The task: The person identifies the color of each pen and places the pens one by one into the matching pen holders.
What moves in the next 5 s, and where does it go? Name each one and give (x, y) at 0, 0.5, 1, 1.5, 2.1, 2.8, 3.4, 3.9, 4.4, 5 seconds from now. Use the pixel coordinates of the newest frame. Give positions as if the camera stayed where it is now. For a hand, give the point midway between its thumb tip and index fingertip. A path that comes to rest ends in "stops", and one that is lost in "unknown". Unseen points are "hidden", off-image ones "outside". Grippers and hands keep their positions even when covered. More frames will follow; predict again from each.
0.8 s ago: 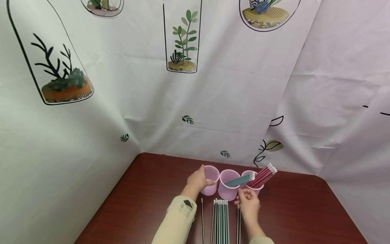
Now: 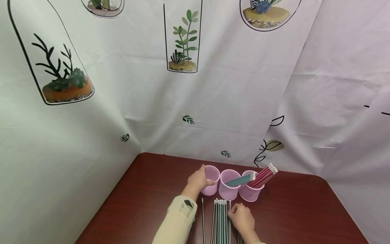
teal pencil: (230, 223) (231, 222) (230, 216) (237, 192) (245, 178) (241, 181) hidden hidden hidden hidden
teal pencil: hidden hidden hidden hidden hidden (224, 222) (224, 222) (225, 223) (225, 221) (226, 202)
right hand: (230, 217) (229, 217) (228, 208) (241, 182) (252, 178) (243, 187) (225, 217) (225, 218) (225, 218) (226, 192)

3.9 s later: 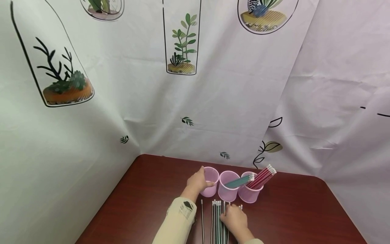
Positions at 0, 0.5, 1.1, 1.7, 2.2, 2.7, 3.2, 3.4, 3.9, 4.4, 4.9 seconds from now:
teal pencil: (224, 224) (225, 222) (225, 203) (248, 173) (240, 179) (240, 179) (240, 178) hidden hidden hidden hidden
right hand: (224, 219) (224, 219) (225, 193) (254, 171) (248, 184) (242, 187) (239, 189) (229, 197) (217, 221) stops

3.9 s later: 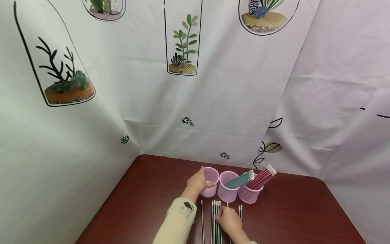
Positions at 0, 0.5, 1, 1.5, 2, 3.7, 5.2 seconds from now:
teal pencil: (219, 224) (220, 223) (220, 220) (230, 186) (245, 178) hidden hidden
black pencil: (202, 223) (202, 223) (202, 223) (202, 223) (202, 223) (202, 223) (205, 174)
left hand: (206, 178) (206, 177) (206, 177) (206, 177) (206, 178) (200, 209) (203, 162)
right hand: (217, 221) (219, 221) (220, 220) (231, 184) (248, 178) (255, 186) (255, 186)

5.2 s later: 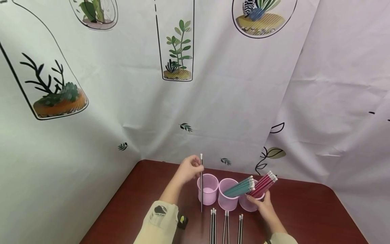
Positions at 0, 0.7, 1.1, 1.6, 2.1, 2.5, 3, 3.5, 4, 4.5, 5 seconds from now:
black pencil: (202, 182) (208, 176) (212, 183) (214, 186) stops
black pencil: (211, 228) (211, 228) (211, 228) (211, 228) (211, 228) (211, 228) (211, 229) (207, 228) (208, 222) (210, 198) (213, 171)
left hand: (199, 169) (207, 170) (215, 183) (218, 188) (209, 209) (207, 223) (206, 225) (206, 226) (210, 215) (211, 187) (213, 164)

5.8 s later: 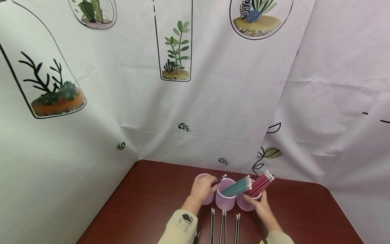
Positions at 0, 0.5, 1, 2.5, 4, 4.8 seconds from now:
black pencil: (211, 227) (211, 227) (211, 227) (209, 224) (212, 175) (212, 181)
left hand: (215, 186) (215, 187) (209, 220) (208, 219) (211, 170) (211, 183)

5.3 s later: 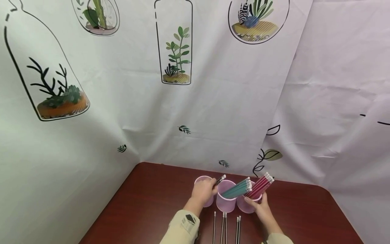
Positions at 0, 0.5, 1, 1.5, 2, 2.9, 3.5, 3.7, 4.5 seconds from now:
black pencil: (215, 228) (215, 228) (215, 228) (215, 228) (214, 229) (215, 224) (213, 201) (214, 193) (215, 174)
left hand: (212, 190) (213, 189) (214, 212) (211, 225) (211, 228) (213, 221) (214, 192) (216, 182) (217, 169)

